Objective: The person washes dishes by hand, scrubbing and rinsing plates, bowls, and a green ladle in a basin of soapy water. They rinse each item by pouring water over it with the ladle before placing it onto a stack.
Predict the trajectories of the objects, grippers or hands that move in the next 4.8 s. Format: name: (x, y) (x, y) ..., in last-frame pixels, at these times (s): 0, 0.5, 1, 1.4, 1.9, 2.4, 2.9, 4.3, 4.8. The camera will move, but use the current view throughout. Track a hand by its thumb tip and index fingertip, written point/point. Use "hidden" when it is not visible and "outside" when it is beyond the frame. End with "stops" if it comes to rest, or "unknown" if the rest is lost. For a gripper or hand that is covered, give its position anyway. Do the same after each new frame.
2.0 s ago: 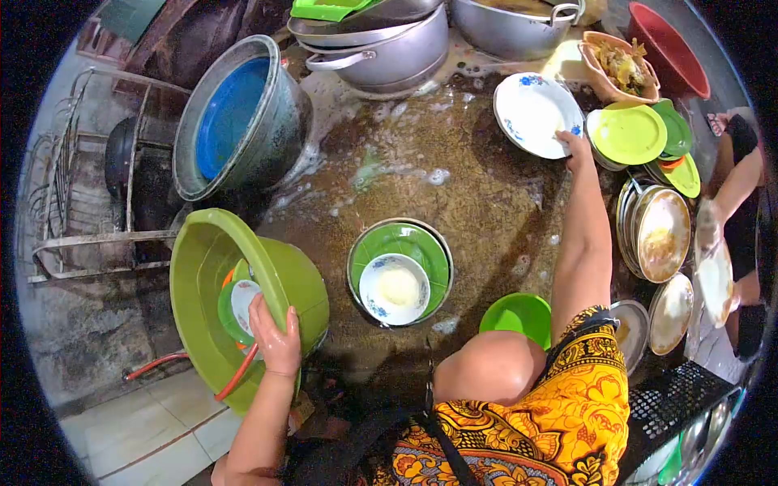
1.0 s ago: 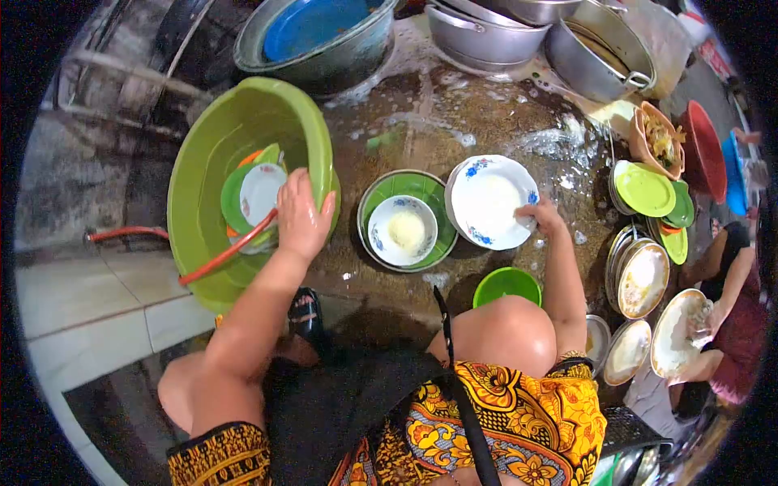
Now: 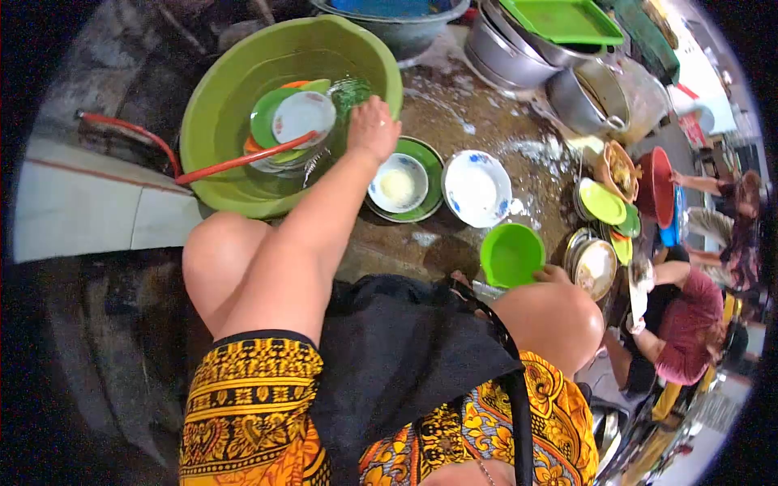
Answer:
green plastic ladle: (512, 255) (372, 60) (323, 104) (335, 98) (406, 90) (461, 193) (487, 176) (484, 147) (471, 156)
small white bowl with blue flowers: (397, 183) (397, 183) (397, 183) (397, 183) (397, 183) (398, 182) (412, 195) (330, 105) (330, 105)
green plastic plate: (428, 173) (428, 173) (428, 173) (428, 173) (428, 173) (428, 173) (428, 173) (428, 173) (404, 186)
left hand: (399, 124)/(384, 110) (343, 121)/(332, 117) (290, 145)/(293, 136) (293, 128)/(296, 130) (402, 99)/(417, 106) (399, 217)/(402, 207) (433, 193)/(429, 191) (421, 134)/(418, 127) (387, 177)/(379, 176)
right hand: (537, 275)/(540, 270) (450, 78)/(444, 64) (352, 105)/(356, 103) (365, 105)/(370, 111) (460, 124)/(467, 131) (495, 229)/(505, 230) (513, 213)/(528, 201) (515, 186)/(524, 181) (506, 192)/(518, 182)

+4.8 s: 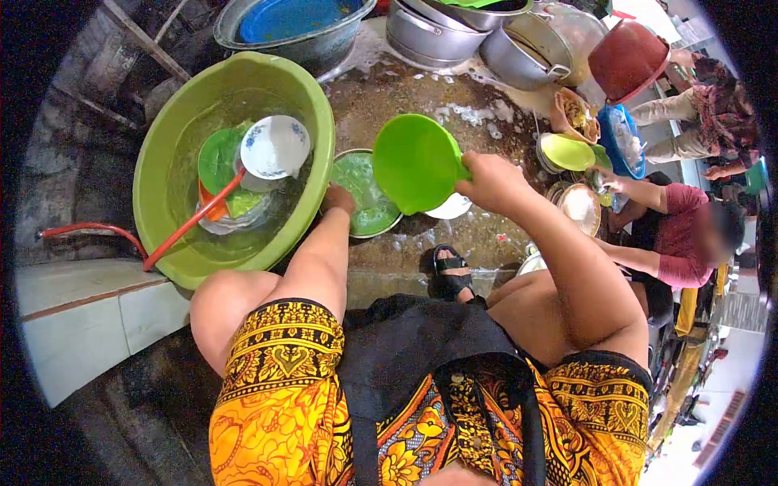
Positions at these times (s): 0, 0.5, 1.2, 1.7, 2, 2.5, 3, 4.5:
green plastic ladle: (417, 163) (419, 155) (391, 127) (432, 35) (357, 58) (258, 161) (259, 147) (419, 194)
green plastic plate: (366, 194) (369, 209) (378, 198) (378, 105) (243, 84) (238, 130) (236, 136) (257, 142)
white plate with brown rim: hidden (355, 218) (355, 218) (355, 218) (355, 218) (355, 218) (355, 218) (367, 194)
left hand: (347, 192)/(339, 192) (334, 193)/(330, 192) (362, 162)/(361, 157) (356, 97)/(355, 71) (215, 95)/(199, 89) (218, 164)/(211, 159) (222, 166)/(215, 167) (335, 193)/(326, 188)
right hand: (463, 186)/(473, 170) (465, 179)/(473, 164) (445, 158)/(447, 144) (499, 103)/(499, 88) (437, 125)/(438, 105) (300, 178)/(301, 171) (287, 160)/(290, 157) (462, 229)/(467, 225)

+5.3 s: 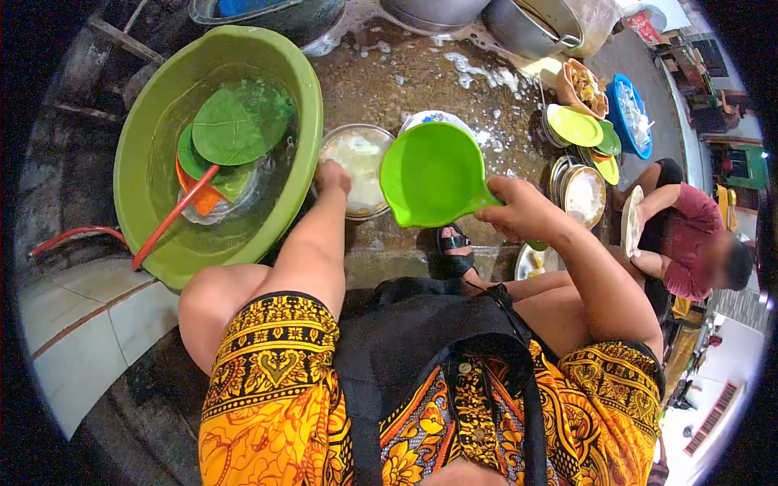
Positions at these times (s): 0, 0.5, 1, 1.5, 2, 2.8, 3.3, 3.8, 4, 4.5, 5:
green plastic ladle: (433, 175) (432, 176) (442, 208) (431, 194) (457, 114) (310, 56) (236, 124) (238, 126) (249, 141) (263, 114) (432, 214)
white plate with brown rim: (359, 170) (359, 185) (367, 203) (356, 203) (377, 182) (211, 124) (223, 128) (226, 118) (234, 121) (250, 136) (250, 136)
shallow steel bowl: (360, 215) (360, 215) (360, 215) (360, 215) (360, 215) (360, 215) (360, 215) (360, 215) (360, 215) (360, 215) (356, 192)
left hand: (334, 173)/(331, 169) (348, 168)/(346, 168) (411, 233)/(418, 213) (399, 225)/(398, 218) (389, 144)/(375, 141) (236, 129)/(242, 120) (246, 164)/(246, 156) (240, 173)/(232, 152) (253, 165)/(245, 156) (271, 115)/(292, 108) (368, 236)/(364, 223)
right hand: (482, 215)/(493, 211) (481, 217)/(492, 212) (496, 231)/(496, 209) (489, 225)/(490, 201) (518, 168)/(521, 151) (405, 126)/(412, 87) (271, 140)/(277, 137) (265, 133)/(271, 128) (278, 137)/(288, 138) (332, 150)/(347, 142) (486, 258)/(488, 241)

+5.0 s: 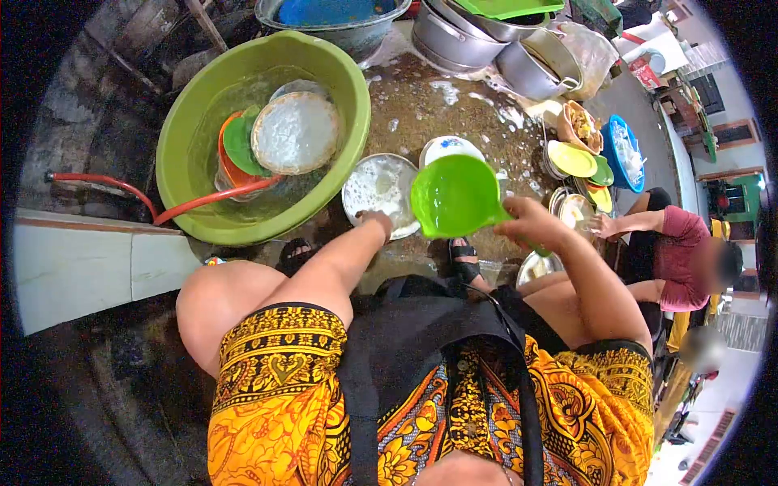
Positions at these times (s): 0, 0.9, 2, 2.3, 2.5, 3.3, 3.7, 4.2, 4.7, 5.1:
green plastic ladle: (456, 196) (470, 172) (490, 136) (489, 128) (494, 96) (303, 121) (311, 113) (419, 191) (433, 193) (463, 113)
shallow steel bowl: (382, 194) (419, 183) (438, 195) (449, 183) (454, 157) (380, 197) (372, 206) (365, 196) (369, 194) (423, 185)
left hand: (387, 235)/(385, 226) (438, 209)/(446, 195) (437, 188)/(443, 174) (456, 176)/(444, 170) (456, 144)/(448, 142) (396, 223)/(394, 217) (371, 244)/(368, 241) (383, 236)/(381, 233) (380, 233)/(386, 227) (409, 163)/(405, 161)
right hand: (498, 231)/(499, 221) (516, 210)/(519, 188) (532, 186)/(539, 163) (548, 182)/(550, 163) (549, 159)/(553, 147) (322, 141)/(327, 140) (358, 137)/(367, 140) (461, 215)/(468, 205) (477, 201)/(475, 190) (512, 160)/(507, 150)

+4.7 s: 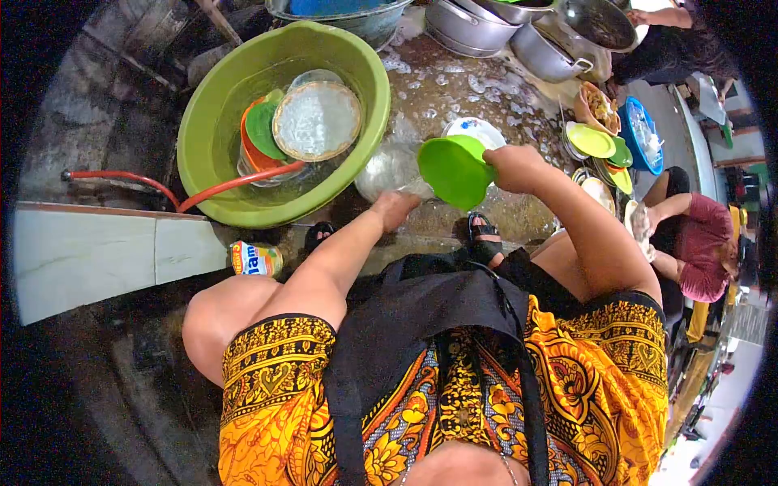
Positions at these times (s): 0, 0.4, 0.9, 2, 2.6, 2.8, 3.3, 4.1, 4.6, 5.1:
green plastic ladle: (456, 170) (481, 90) (472, 206) (463, 211) (463, 211) (463, 211) (463, 211) (438, 193) (431, 182) (431, 136)
shallow steel bowl: (393, 174) (447, 162) (471, 128) (713, 287) (677, 377) (667, 371) (666, 369) (670, 394) (670, 394) hidden
left hand: (404, 212)/(411, 207) (431, 142)/(426, 140) (409, 71)/(409, 74) (678, 186)/(676, 202) (618, 190)/(614, 197) (574, 180)/(568, 188) (510, 163)/(506, 167) (430, 175)/(430, 178) (451, 207)/(436, 198) (414, 122)/(414, 123)
right hand: (499, 175)/(497, 165) (531, 133)/(526, 125) (509, 219)/(513, 215) (684, 259)/(696, 245) (683, 384)/(691, 374) (663, 378)/(679, 368) (667, 354)/(678, 348) (678, 311)/(684, 310) (614, 185)/(612, 171) (516, 135)/(506, 111)

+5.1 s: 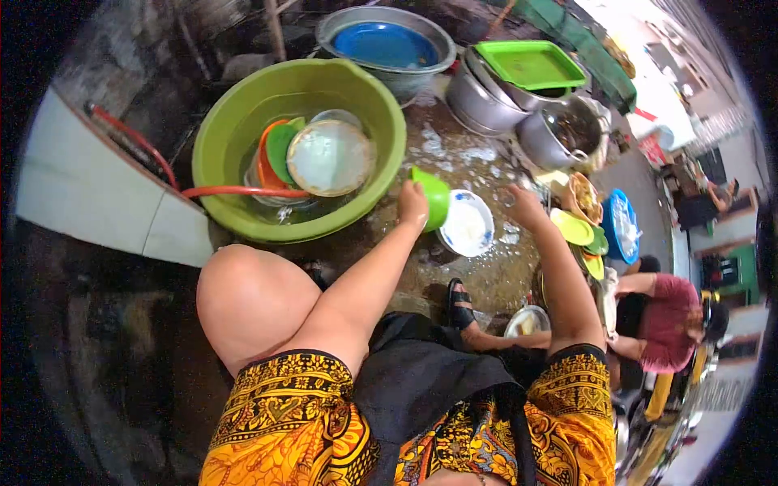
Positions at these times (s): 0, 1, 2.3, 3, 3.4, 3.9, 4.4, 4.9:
green plastic ladle: (430, 199) (342, 128) (518, 234) (526, 250) (560, 220) (540, 222) (520, 221) (514, 217)
white deep plate with blue flowers: (466, 222) (466, 222) (463, 217) (472, 222) (500, 221) (446, 105) (334, 147) (344, 152)
left hand: (418, 183)/(417, 184) (414, 228)/(408, 236) (458, 254)/(459, 248) (480, 258)/(481, 257) (506, 219)/(502, 215) (449, 107)/(436, 101) (372, 155)/(364, 152) (453, 221)/(452, 221)
right hand: (505, 213)/(501, 189) (365, 148)/(370, 146) (539, 265)/(538, 269) (548, 276)/(550, 275) (569, 257)/(572, 258) (558, 252)/(558, 250) (540, 248)/(543, 248) (538, 244)/(543, 242)

